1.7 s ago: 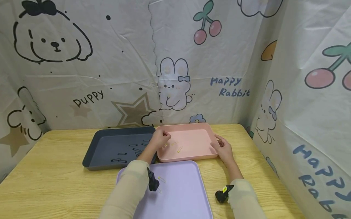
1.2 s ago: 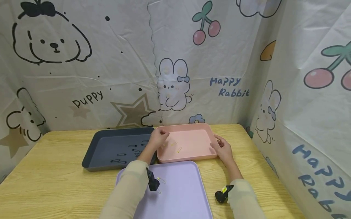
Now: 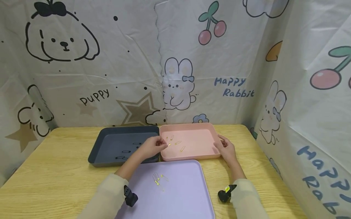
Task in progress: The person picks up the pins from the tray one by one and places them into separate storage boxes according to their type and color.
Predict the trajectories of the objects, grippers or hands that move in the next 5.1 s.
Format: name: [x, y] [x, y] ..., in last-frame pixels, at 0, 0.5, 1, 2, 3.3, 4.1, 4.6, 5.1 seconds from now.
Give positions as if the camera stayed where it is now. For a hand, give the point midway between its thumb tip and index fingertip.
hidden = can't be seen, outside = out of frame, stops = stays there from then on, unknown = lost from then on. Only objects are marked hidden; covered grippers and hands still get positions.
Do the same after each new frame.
gold safety pin: [155, 176] [155, 176] [155, 176] [155, 177] [160, 166] [174, 146] [178, 142] [180, 139]
left hand: [166, 145] [162, 158] [159, 170] [153, 177] [159, 164] [169, 147] [173, 143] [175, 142]

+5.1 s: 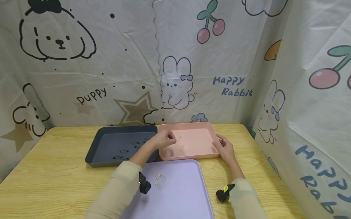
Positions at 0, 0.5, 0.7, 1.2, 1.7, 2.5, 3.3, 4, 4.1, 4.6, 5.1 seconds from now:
gold safety pin: [178, 139] [175, 139] [175, 139] [180, 138] [188, 135] [194, 138] [194, 145] stops
left hand: [174, 141] [171, 141] [171, 141] [176, 140] [184, 138] [190, 140] [191, 142] [189, 140] [188, 140] [184, 142] [178, 146]

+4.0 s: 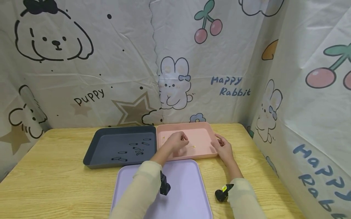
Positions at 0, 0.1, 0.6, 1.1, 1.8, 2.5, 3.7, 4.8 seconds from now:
gold safety pin: [156, 178] [156, 178] [156, 178] [156, 178] [156, 178] [156, 178] [156, 176] [172, 149]
left hand: [187, 140] [187, 140] [183, 142] [176, 146] [163, 158] [154, 170] [151, 173] [167, 149]

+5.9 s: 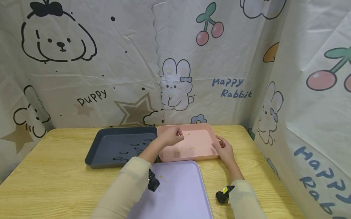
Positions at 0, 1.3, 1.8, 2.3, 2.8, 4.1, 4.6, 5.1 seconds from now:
gold safety pin: [186, 135] [189, 137] [190, 137] [191, 136] [192, 136] [196, 148] stops
left hand: [181, 137] [184, 139] [186, 138] [187, 138] [188, 137] [188, 137] [185, 135] [181, 136]

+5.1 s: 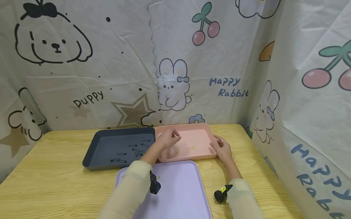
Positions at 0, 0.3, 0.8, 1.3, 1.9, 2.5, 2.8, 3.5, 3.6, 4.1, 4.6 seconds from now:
gold safety pin: hidden [157, 189] [157, 189] [157, 189] [157, 189] [157, 187] [155, 158] [171, 137] [172, 136] [178, 134] [182, 134]
left hand: [179, 136] [178, 138] [175, 142] [165, 154] [155, 180] [153, 180] [153, 156] [168, 137] [170, 136] [176, 134] [179, 134]

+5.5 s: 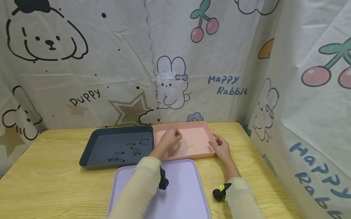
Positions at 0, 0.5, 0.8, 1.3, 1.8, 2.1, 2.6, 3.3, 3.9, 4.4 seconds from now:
gold safety pin: [159, 178] [159, 178] [159, 178] [159, 178] [159, 178] [159, 178] [160, 178] [161, 170] [164, 149] [165, 147]
left hand: [179, 137] [178, 138] [177, 141] [173, 147] [168, 156] [162, 168] [156, 177] [160, 166] [162, 149] [163, 147]

